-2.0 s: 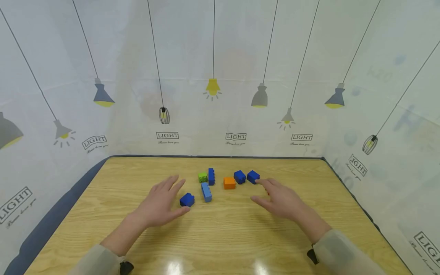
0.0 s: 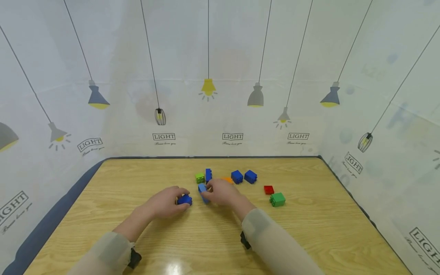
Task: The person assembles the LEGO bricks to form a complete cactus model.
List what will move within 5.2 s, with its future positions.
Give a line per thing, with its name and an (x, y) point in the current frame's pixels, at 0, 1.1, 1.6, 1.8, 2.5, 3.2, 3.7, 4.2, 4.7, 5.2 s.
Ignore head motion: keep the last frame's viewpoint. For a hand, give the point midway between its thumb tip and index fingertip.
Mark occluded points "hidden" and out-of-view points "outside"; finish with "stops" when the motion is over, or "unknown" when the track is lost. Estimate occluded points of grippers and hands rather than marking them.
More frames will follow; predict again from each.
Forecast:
dark blue square brick: (185, 200) (186, 200) (193, 202) (198, 204) (215, 210) (224, 215) (223, 218) stops
light blue long brick: (203, 192) (216, 197) (227, 200) (231, 201) (237, 204) (235, 206) (231, 209) stops
left hand: (191, 198) (191, 197) (197, 199) (201, 201) (215, 206) (224, 212) stops
right hand: (205, 190) (220, 197) (230, 199) (235, 200) (240, 202) (233, 202) (229, 204) stops

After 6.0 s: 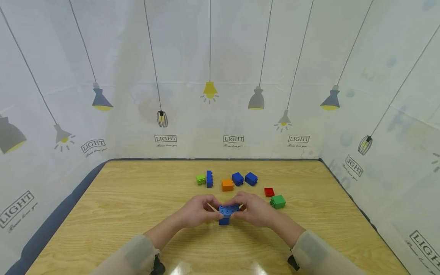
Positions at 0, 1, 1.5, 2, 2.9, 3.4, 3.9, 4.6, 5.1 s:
left hand: (223, 208) (223, 208) (223, 208) (223, 209) (223, 205) (223, 205) (222, 205) (222, 205) (216, 198)

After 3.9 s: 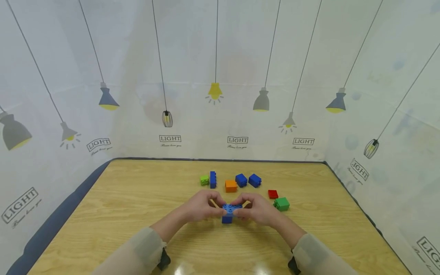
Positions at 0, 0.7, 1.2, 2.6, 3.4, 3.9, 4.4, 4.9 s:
lime green square brick: (205, 180) (205, 180) (205, 180) (205, 179) (198, 180) (202, 184) (210, 191) (214, 193)
left hand: (226, 206) (226, 206) (220, 198) (207, 177) (201, 175) (206, 179) (215, 187) (220, 191)

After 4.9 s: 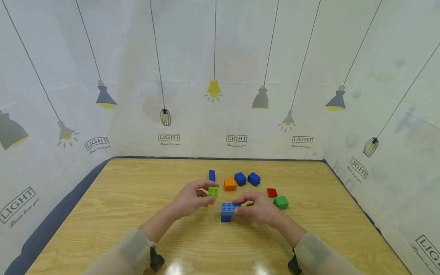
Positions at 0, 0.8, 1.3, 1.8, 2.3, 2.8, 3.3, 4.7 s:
lime green square brick: (213, 192) (224, 200) (226, 202) stops
left hand: (219, 190) (227, 197) (229, 198) (230, 200) stops

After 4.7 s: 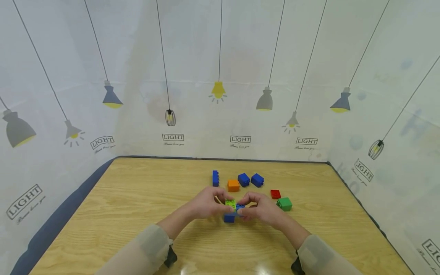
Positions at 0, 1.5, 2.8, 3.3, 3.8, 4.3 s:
dark blue long brick: (215, 178) (215, 178) (216, 177) (212, 176) (207, 177) (199, 178)
left hand: (234, 203) (233, 202) (221, 172) (216, 174) (210, 174) (203, 173)

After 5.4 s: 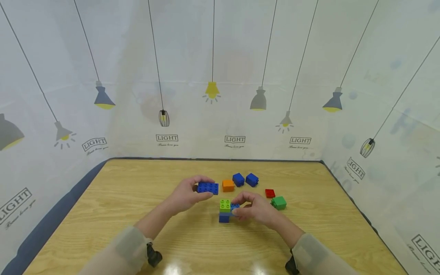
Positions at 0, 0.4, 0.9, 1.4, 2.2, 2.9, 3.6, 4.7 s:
dark blue long brick: (208, 188) (214, 197) (218, 200) stops
left hand: (214, 186) (222, 193) (226, 196) (228, 195) (229, 197) (229, 197) (229, 198) (219, 180)

